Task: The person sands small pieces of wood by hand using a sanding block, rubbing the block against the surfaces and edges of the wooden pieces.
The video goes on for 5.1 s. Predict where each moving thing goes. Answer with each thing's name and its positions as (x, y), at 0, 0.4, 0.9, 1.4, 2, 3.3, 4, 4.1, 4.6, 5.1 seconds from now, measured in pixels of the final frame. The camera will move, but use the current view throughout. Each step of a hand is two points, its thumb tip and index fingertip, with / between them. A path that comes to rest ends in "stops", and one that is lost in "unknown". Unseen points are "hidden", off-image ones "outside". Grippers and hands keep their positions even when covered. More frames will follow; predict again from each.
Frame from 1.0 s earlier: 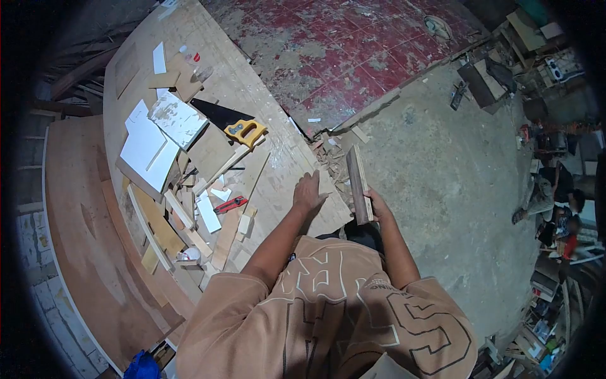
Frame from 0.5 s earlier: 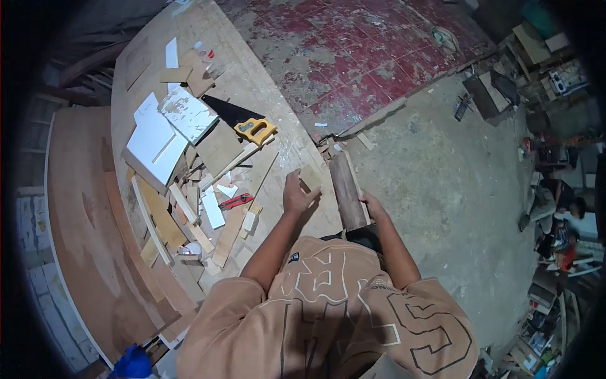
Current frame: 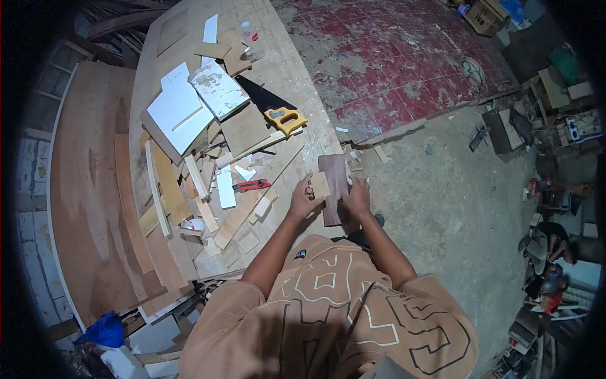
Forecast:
small pale wood piece: (320, 185) (338, 182) (340, 186) (338, 190) (336, 182) hidden hidden hidden hidden hidden
left hand: (323, 199)/(311, 171) (335, 192)/(334, 178) (334, 191)/(331, 190) (327, 192)/(327, 184) (327, 209)/(321, 166) (334, 212)/(322, 165) stops
right hand: (350, 184)/(354, 173) (337, 189)/(337, 184) (338, 185)/(339, 184) (340, 178)/(331, 179) (332, 184)/(343, 178) (346, 208)/(356, 202) (341, 193)/(354, 191) (342, 200)/(355, 198) (339, 194)/(351, 195) (333, 167)/(344, 170)

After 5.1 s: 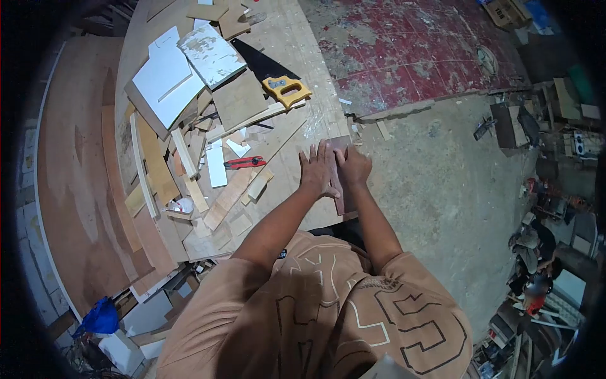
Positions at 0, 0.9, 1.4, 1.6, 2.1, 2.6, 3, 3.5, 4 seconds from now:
right hand: (338, 148)/(350, 152) (343, 189)/(354, 192) (342, 191)/(352, 194) (341, 176)/(351, 179) (344, 197)/(356, 199) (340, 144)/(353, 146) (341, 186)/(353, 188) (338, 171)/(351, 174) (339, 141)/(351, 144)

